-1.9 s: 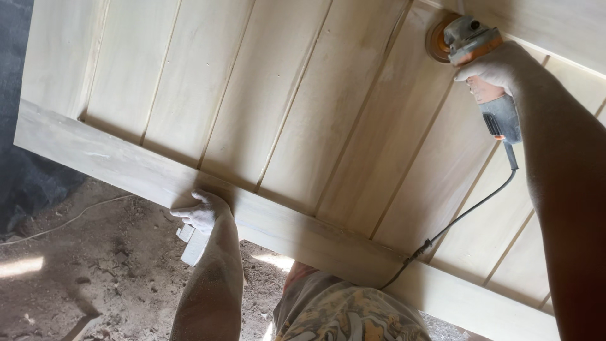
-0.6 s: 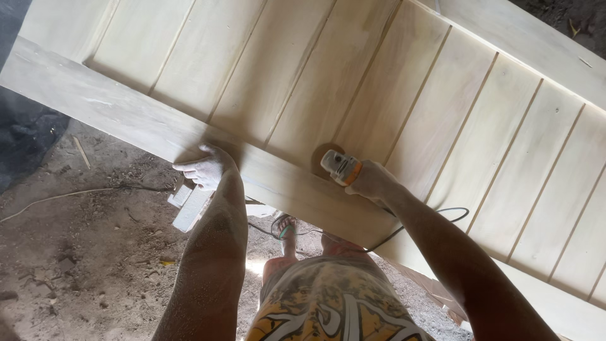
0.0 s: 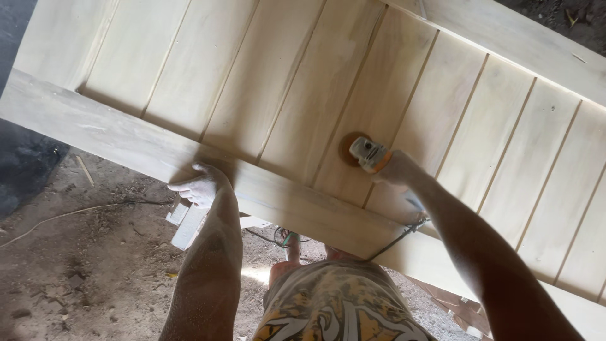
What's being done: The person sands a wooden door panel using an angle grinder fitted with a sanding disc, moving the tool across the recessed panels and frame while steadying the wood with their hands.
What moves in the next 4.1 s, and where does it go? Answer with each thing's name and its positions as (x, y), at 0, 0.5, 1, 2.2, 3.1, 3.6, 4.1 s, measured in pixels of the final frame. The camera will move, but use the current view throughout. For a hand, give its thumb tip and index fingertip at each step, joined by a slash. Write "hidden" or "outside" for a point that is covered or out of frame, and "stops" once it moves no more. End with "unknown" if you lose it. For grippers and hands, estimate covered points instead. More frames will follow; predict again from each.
orange and grey angle grinder: (384, 167) (405, 89) (438, 67) (333, 179) (396, 54) (360, 16) (321, 102)
left hand: (194, 165)/(168, 188) (191, 167)/(164, 191) (190, 169)/(163, 194) (165, 147)/(149, 167) (150, 152)/(133, 176) (149, 147)/(132, 173) (149, 146)/(131, 173)
right hand: (373, 180)/(379, 169) (394, 101)/(396, 96) (423, 64)/(427, 63) (324, 192)/(330, 178) (376, 61)/(379, 59) (345, 25)/(353, 20) (309, 116)/(317, 107)

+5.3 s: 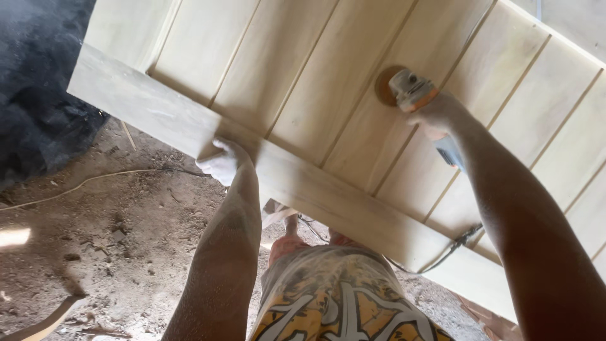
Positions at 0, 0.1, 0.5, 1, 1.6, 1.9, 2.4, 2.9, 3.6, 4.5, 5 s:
orange and grey angle grinder: (426, 110) (436, 87) (480, 35) (418, 127) (392, 200) (411, 211) (349, 168) (397, 174) (402, 205) (345, 157) (340, 168)
left hand: (216, 139)/(197, 162) (214, 139)/(196, 162) (211, 144)/(195, 166) (215, 140)/(198, 164) (217, 138)/(196, 162) (217, 139)/(194, 163) (200, 144)/(201, 159) stops
right hand: (409, 123)/(417, 114) (418, 100)/(423, 94) (453, 38)/(461, 33) (402, 134)/(410, 132) (377, 212)/(385, 198) (392, 220)/(400, 206) (339, 183)/(346, 166) (382, 184)/(388, 175) (386, 212)/(394, 202) (335, 168)/(343, 155) (329, 180)/(335, 164)

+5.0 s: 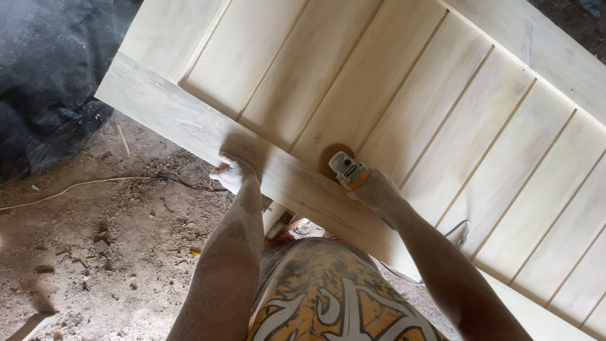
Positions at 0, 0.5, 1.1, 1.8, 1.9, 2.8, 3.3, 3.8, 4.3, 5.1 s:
orange and grey angle grinder: (360, 182) (367, 175) (399, 132) (454, 59) (455, 51) (384, 93) (337, 150) (321, 156) (366, 188) (322, 162)
right hand: (350, 193)/(355, 178) (351, 187)/(355, 176) (388, 144)/(396, 139) (436, 59)/(440, 57) (437, 51)/(446, 49) (371, 104)/(376, 91) (330, 165)/(337, 153) (312, 172)/(321, 158) (352, 200)/(357, 186) (309, 174)/(320, 163)

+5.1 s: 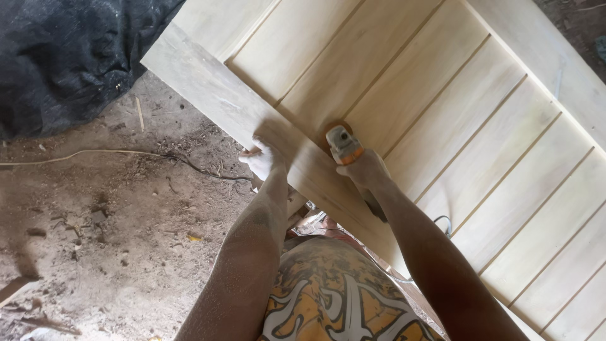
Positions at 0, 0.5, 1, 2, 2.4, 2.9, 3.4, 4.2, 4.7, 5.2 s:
orange and grey angle grinder: (353, 161) (370, 171) (409, 108) (465, 87) (397, 148) (410, 159) (476, 99) (400, 124) (339, 155) (360, 125)
left hand: (253, 134)/(244, 152) (252, 138)/(246, 154) (253, 138)/(246, 155) (254, 137)/(244, 155) (255, 136)/(246, 153) (252, 136)/(245, 152) (250, 138)/(245, 155) (253, 137)/(245, 154) (166, 46)/(145, 37) (191, 46)/(163, 23)
right hand: (340, 171)/(350, 162) (359, 184)/(365, 167) (398, 123)/(407, 118) (448, 90)/(450, 83) (383, 159)/(389, 147) (399, 171)/(400, 158) (458, 104)/(464, 100) (388, 140)/(394, 131) (323, 164)/(332, 155) (343, 129)/(354, 124)

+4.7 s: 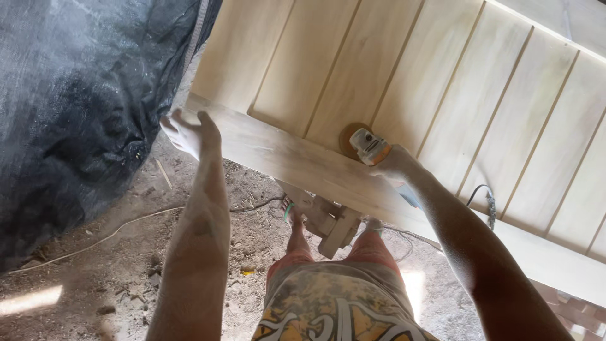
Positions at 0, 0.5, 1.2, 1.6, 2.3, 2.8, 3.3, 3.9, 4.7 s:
orange and grey angle grinder: (383, 160) (393, 126) (371, 167) (336, 151) (378, 165) (344, 142) (350, 108) (367, 158) (369, 139)
left hand: (199, 111)/(178, 109) (217, 103)/(188, 92) (218, 103)/(187, 90) (204, 88)/(190, 81) (204, 77)/(192, 81) (205, 77)/(193, 81) (205, 80)/(195, 83) (208, 72)/(197, 75) (204, 76)/(195, 80)
right hand: (371, 174)/(375, 161) (379, 135)/(386, 126) (356, 173)/(367, 168) (322, 158)/(333, 152) (361, 170)/(371, 164) (332, 150)/(338, 141) (340, 120)/(346, 116) (357, 172)/(364, 156) (358, 153)/(363, 145)

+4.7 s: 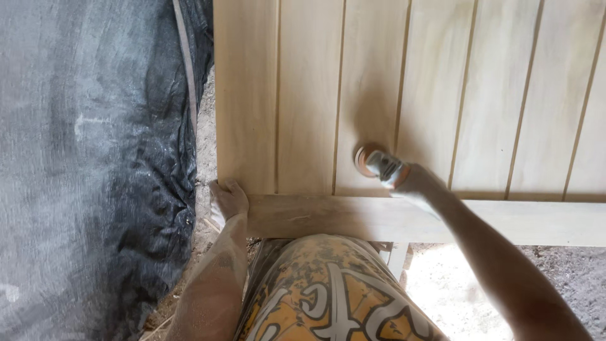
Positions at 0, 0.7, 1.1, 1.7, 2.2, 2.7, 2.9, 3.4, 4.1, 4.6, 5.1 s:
orange and grey angle grinder: (398, 177) (427, 42) (422, 19) (384, 90) (377, 158) (412, 38) (414, 37) (394, 164) (347, 145) (362, 50) (356, 61)
right hand: (392, 195)/(393, 183) (412, 53)/(421, 45) (405, 28)/(417, 20) (378, 106)/(373, 95) (381, 172)/(383, 161) (398, 50)/(404, 41) (392, 46)/(402, 38) (383, 179)/(389, 171) (336, 161)/(334, 148) (351, 64)/(360, 57) (342, 82)/(346, 71)

